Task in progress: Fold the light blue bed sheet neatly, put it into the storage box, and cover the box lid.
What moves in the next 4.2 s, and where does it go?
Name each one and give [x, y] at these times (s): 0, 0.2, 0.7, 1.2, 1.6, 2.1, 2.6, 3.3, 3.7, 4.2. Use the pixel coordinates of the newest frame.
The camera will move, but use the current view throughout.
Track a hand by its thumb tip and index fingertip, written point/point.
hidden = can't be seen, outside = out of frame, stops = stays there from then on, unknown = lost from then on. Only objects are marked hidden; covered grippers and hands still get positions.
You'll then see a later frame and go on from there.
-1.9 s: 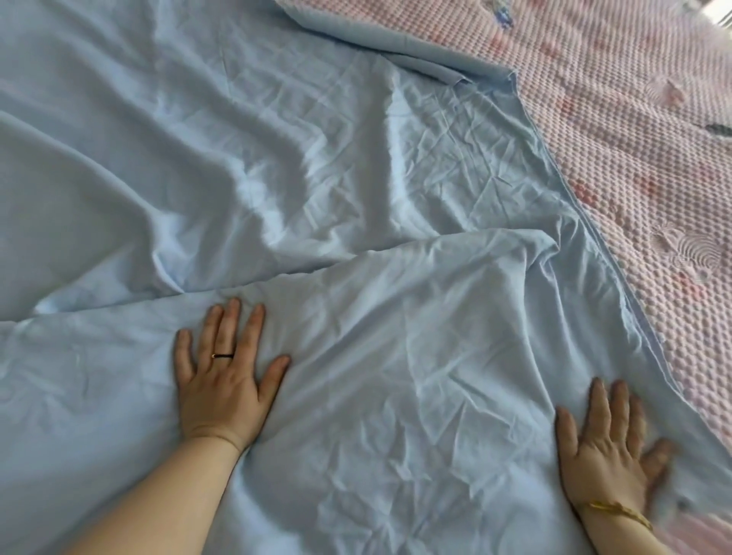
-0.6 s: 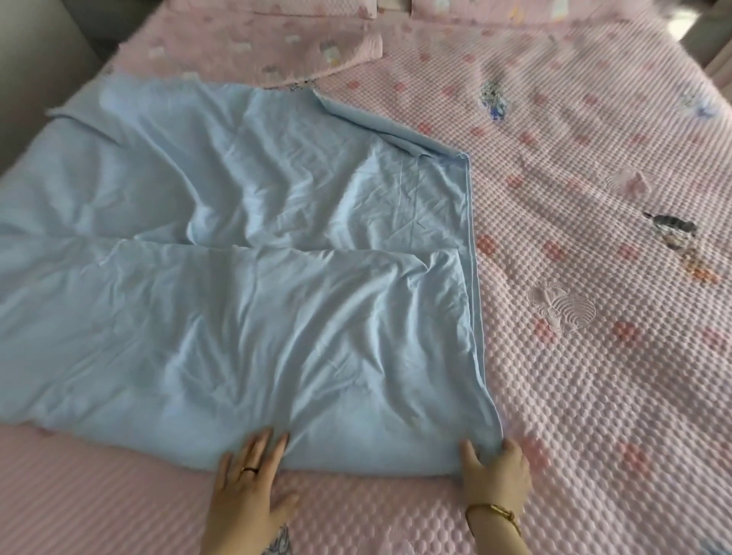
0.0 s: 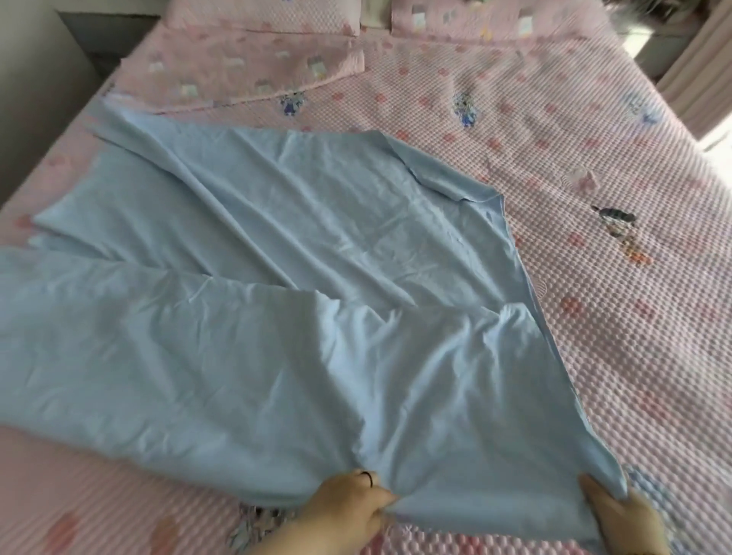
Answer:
light blue bed sheet: [286, 315] [295, 328] [258, 303] [146, 284] [58, 304] [48, 303] [80, 287] [128, 304] [216, 305] [284, 291]
left hand: [391, 492]/[411, 477] [378, 483]/[379, 456] [66, 429]/[66, 450] outside outside outside outside [19, 374]/[35, 370] [155, 307]/[165, 285] [206, 291]/[206, 289]
right hand: [574, 483]/[588, 491] [560, 493]/[590, 472] [233, 466]/[249, 417] [75, 434]/[73, 406] outside [85, 328]/[111, 309] [128, 320]/[133, 326] [205, 340]/[226, 324] [341, 337]/[342, 307] [420, 299]/[426, 310]

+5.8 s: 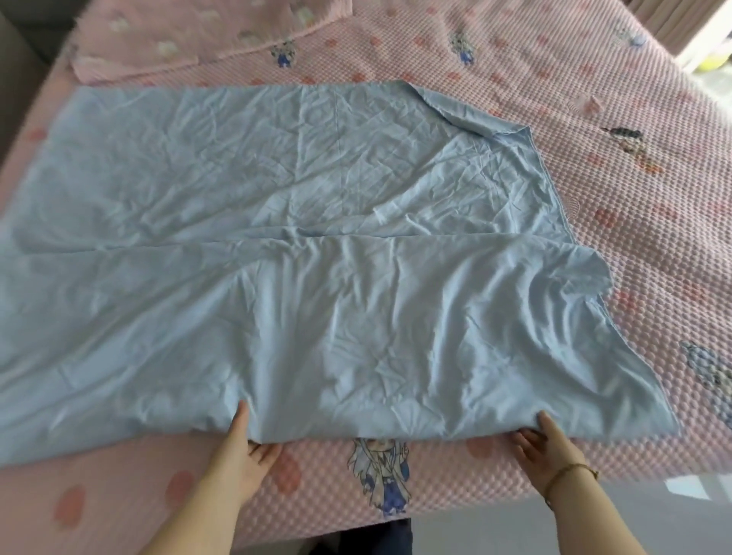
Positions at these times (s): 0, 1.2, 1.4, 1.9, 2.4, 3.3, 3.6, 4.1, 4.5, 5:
light blue bed sheet: [315, 263] [292, 369] [322, 292] [347, 218] [274, 238] [144, 201] [73, 169] [44, 211] [85, 234] [86, 232]
left hand: [252, 400]/[264, 412] [59, 468]/[98, 451] [108, 298]/[125, 307] [309, 184]/[284, 156] [155, 420]/[131, 353] [11, 393]/[16, 307] [22, 277]/[36, 276] outside outside outside
right hand: [538, 413]/[519, 415] outside outside [553, 210]/[566, 199] [291, 287]/[297, 269] [53, 263]/[85, 279] outside/[22, 158] [3, 140]/[38, 134] [85, 220]/[99, 193] [94, 220]/[107, 192]

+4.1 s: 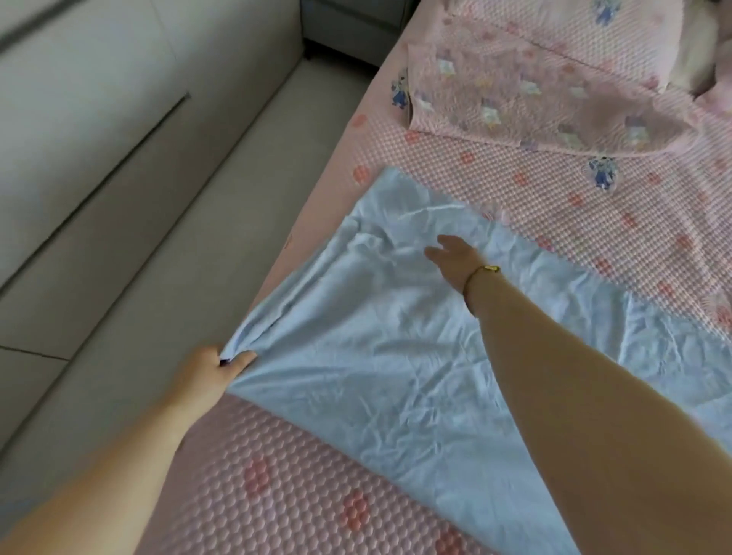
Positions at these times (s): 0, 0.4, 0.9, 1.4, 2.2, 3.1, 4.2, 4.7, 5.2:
light blue bed sheet: [457, 366] [446, 374] [428, 354] [404, 313] [451, 392] [447, 407] [631, 510] outside outside
left hand: [252, 353]/[219, 369] [253, 360]/[223, 352] [304, 313]/[290, 296] [349, 302]/[326, 292] [300, 281]/[297, 275] [339, 292]/[317, 258] [616, 479]/[615, 437] [716, 504]/outside outside
right hand: [425, 247]/[436, 236] [422, 330]/[433, 296] [414, 320]/[427, 287] [429, 245]/[452, 223] [373, 351]/[348, 326] [434, 365]/[421, 341] outside outside outside

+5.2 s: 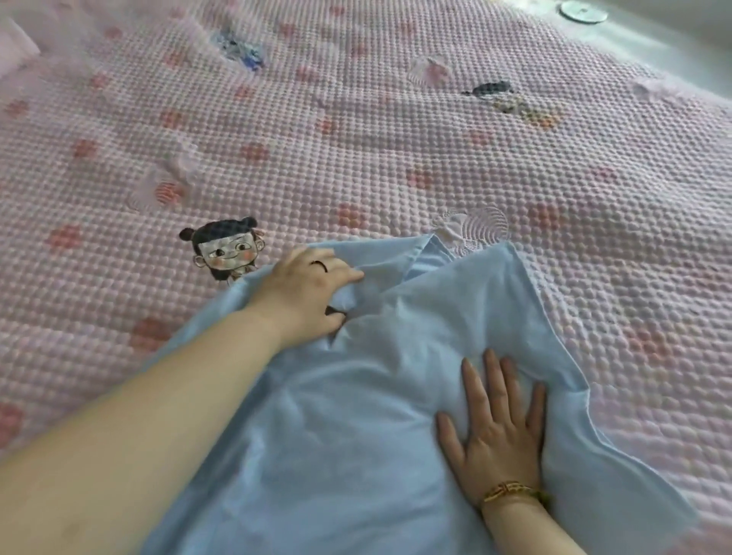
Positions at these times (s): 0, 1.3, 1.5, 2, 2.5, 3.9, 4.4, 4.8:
light blue bed sheet: [383, 412] [354, 486] [353, 491] [346, 497] [299, 522] outside outside hidden
left hand: [354, 300]/[371, 259] [301, 443]/[269, 414] [297, 452]/[269, 401] [293, 439]/[267, 402] [288, 435]/[267, 401] unknown
right hand: [438, 396]/[463, 356] [535, 383]/[537, 353] [517, 355]/[542, 334] [316, 411]/[323, 334] [342, 456]/[349, 392] outside outside unknown

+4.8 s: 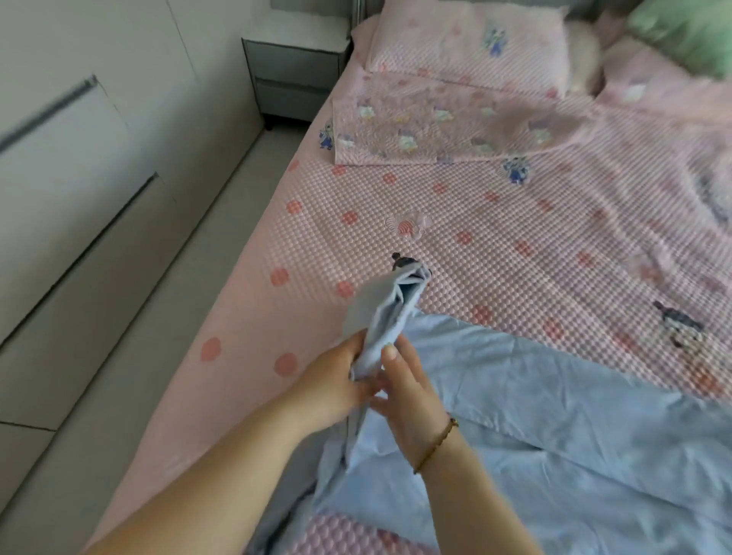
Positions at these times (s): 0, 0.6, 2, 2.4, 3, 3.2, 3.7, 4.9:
light blue bed sheet: [492, 429] [669, 513] [643, 497] [710, 484] [510, 451] [549, 468] [526, 459] outside
left hand: [389, 372]/[398, 336] [498, 444]/[473, 389] [702, 542]/[663, 480] outside [407, 346]/[397, 341] [480, 405]/[463, 388] [449, 406]/[414, 380] [313, 523]/[311, 537]
right hand: [363, 343]/[362, 331] [682, 437]/[691, 431] outside outside [538, 466]/[519, 416] outside/[436, 536] [607, 504]/[608, 481] outside

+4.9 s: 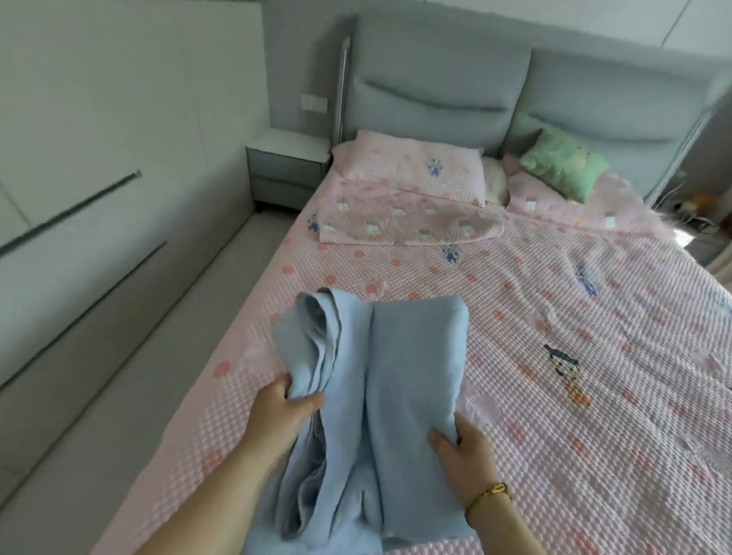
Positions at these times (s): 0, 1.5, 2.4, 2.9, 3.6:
light blue bed sheet: [372, 418] hidden hidden outside outside

